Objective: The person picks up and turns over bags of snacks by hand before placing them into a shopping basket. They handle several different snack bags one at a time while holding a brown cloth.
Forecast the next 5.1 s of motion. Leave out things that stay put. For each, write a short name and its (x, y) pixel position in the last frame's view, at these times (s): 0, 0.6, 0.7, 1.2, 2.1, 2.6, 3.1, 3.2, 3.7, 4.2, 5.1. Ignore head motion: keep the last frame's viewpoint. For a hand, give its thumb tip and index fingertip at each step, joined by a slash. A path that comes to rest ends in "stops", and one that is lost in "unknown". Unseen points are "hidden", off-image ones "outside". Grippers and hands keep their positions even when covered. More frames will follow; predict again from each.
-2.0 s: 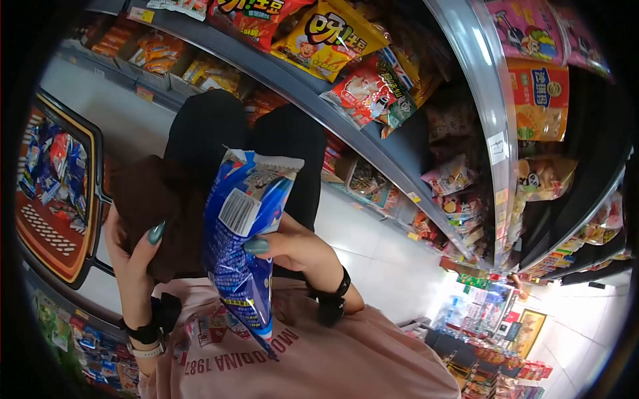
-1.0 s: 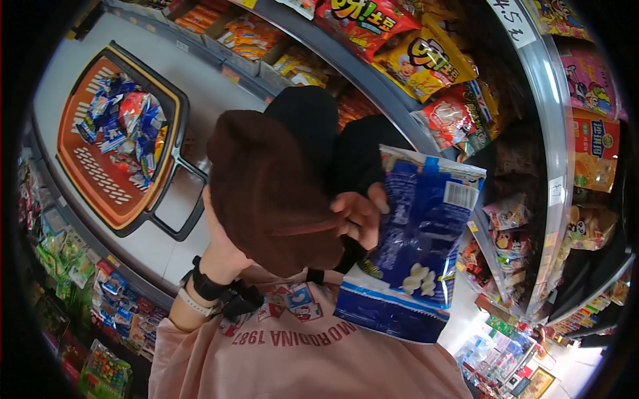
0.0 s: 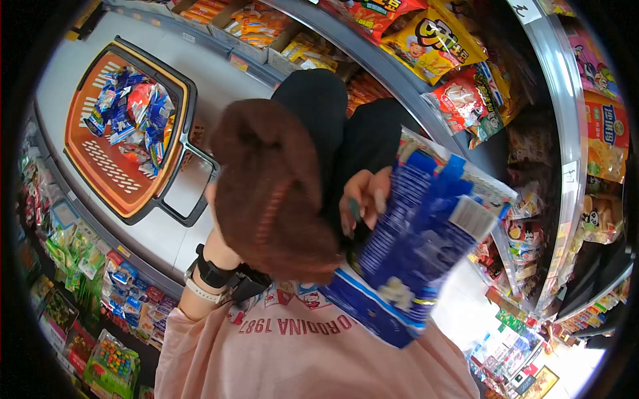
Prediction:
brown cloth: (270, 192) (251, 181) (248, 179) (273, 183) (281, 183) (277, 184) (280, 124) (282, 122) (271, 119) (311, 58) (282, 83)
blue snack bag: (419, 237) (454, 174) (498, 161) (493, 139) (495, 121) (497, 120) (491, 126) stops
red potato snack bag: (379, 12) (379, 12) (379, 12) (379, 12) (379, 12) (379, 12) (332, 25) (330, 27) (331, 10) outside outside
left hand: (255, 180)/(287, 164) (212, 186)/(233, 149) (207, 181)/(230, 150) (249, 186)/(259, 148) (261, 187)/(269, 147) (256, 186)/(266, 144) (266, 76)/(277, 59) (266, 74)/(278, 56) (245, 85)/(266, 54) (300, 17)/outside (257, 58)/(286, 27)
right hand: (425, 224)/(382, 190) (448, 185)/(487, 162) (492, 180)/(522, 162) (501, 155)/(488, 127) (482, 140)/(473, 104) (491, 146)/(482, 107) (373, 108)/(354, 69) (363, 83)/(334, 49) (359, 45)/outside (393, 12)/outside (379, 18)/outside

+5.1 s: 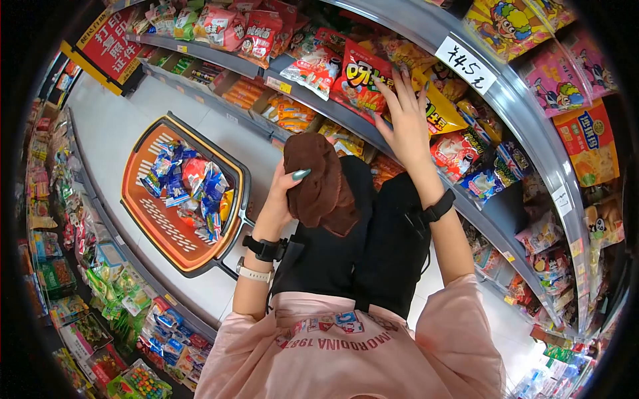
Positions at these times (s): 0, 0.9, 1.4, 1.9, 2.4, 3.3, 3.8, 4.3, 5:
brown cloth: (318, 184) (386, 203) (380, 216) (341, 235) (377, 199) (326, 197) (322, 204) (343, 226) (339, 220)
bright yellow snack bag: (226, 204) (226, 204) (224, 203) (295, 223) (331, 251) (343, 240) (357, 243) (500, 183) (511, 142)
left hand: (301, 170)/(316, 139) (214, 188)/(210, 187) (221, 214)/(216, 205) (280, 263)/(250, 211) (328, 269)/(313, 217) (332, 263)/(313, 195) (328, 234)/(310, 199) (327, 237)/(320, 208) (322, 231)/(318, 203)
right hand: (381, 114)/(383, 82) (421, 203)/(392, 184) (403, 225)/(386, 206) (344, 283)/(357, 233) (397, 211)/(390, 179) (356, 265)/(371, 207) (381, 253)/(392, 209) (480, 199)/(526, 192) (513, 146)/(522, 134)

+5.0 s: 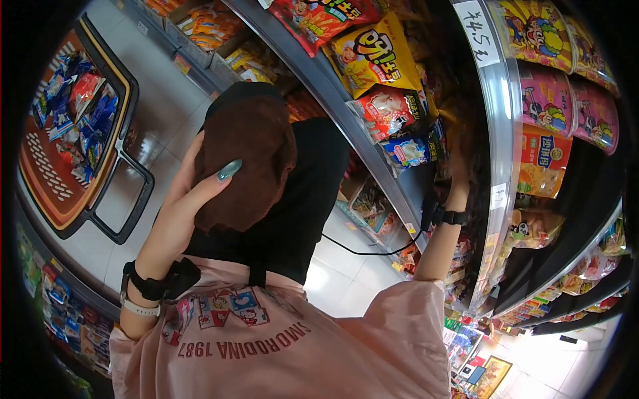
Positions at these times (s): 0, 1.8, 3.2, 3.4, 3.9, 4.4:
brown cloth: (248, 160) (303, 191) (335, 146) (243, 128) (248, 141) (213, 159)
blue snack bag: hidden (96, 149) (254, 211) (250, 193) (236, 193) (235, 187)
left hand: (223, 173)/(219, 130) (99, 133)/(98, 137) (236, 256)/(227, 182) (224, 235)/(220, 182) (208, 239)/(235, 182) (217, 235)/(224, 175)
right hand: (457, 129)/(467, 122) (331, 215)/(307, 194) (342, 179)/(315, 156) (325, 183)/(294, 162) (329, 213)/(311, 188) (298, 208)/(289, 181)

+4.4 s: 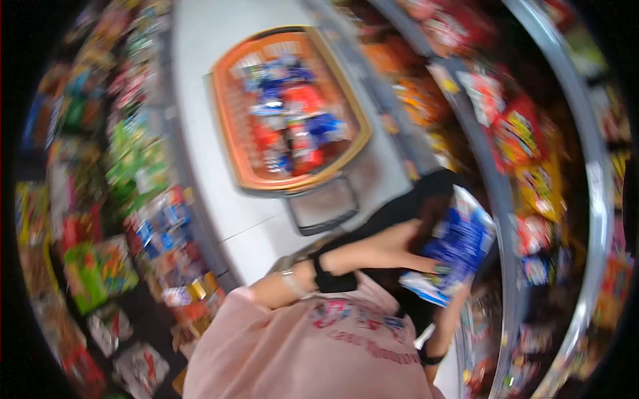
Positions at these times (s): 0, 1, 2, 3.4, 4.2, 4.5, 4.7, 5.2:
brown cloth: (431, 221) (426, 243) (423, 244) (422, 250) (419, 248) (419, 244) (420, 244) hidden
blue snack bag: (454, 247) (447, 250) (441, 245) (443, 256) (440, 255) (440, 254) (441, 255) hidden
left hand: (434, 269)/(445, 237) (437, 268)/(432, 234) (438, 261)/(424, 227) (434, 272)/(428, 240) stops
right hand: (462, 279)/(460, 259) (551, 292)/(568, 295) (576, 272)/(590, 271) (558, 288)/(573, 290) unknown

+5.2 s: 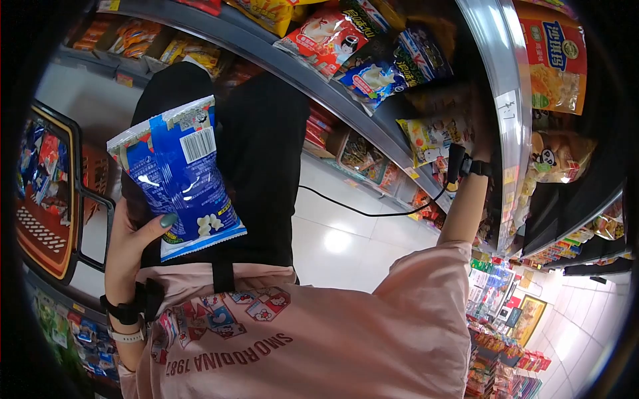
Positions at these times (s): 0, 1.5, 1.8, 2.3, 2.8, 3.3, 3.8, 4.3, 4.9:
brown cloth: hidden (136, 201) (138, 202) (137, 201) (137, 201) (135, 197) (133, 197) (192, 206) (221, 181)
blue snack bag: hidden (179, 176) (184, 179) (183, 178) (181, 178) (178, 178) (181, 177) (252, 192) (448, 161)
white and yellow snack bag: (435, 138) (435, 140) (432, 130) (435, 121) (436, 133) (430, 126) (426, 120) stops
right hand: (479, 100)/(490, 89) (451, 150)/(472, 104) (448, 139)/(469, 96) (447, 136)/(463, 99) (445, 151)/(468, 113) (448, 138)/(469, 112) (444, 175)/(456, 157) (320, 269)/(345, 190) (423, 183)/(451, 173)

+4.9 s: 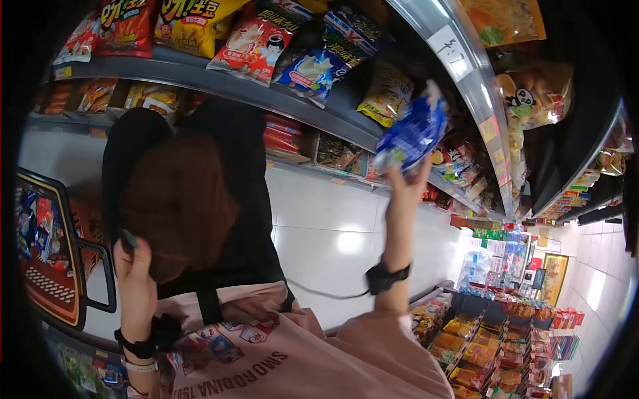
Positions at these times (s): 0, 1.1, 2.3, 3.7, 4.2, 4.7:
brown cloth: (178, 207) (145, 190) (141, 191) (137, 188) (136, 189) (147, 201)
left hand: (137, 244)/(139, 225) (107, 221)/(114, 206) (99, 220)/(103, 207) (97, 215)/(104, 201) (94, 218)/(101, 205) (103, 232)/(106, 215)

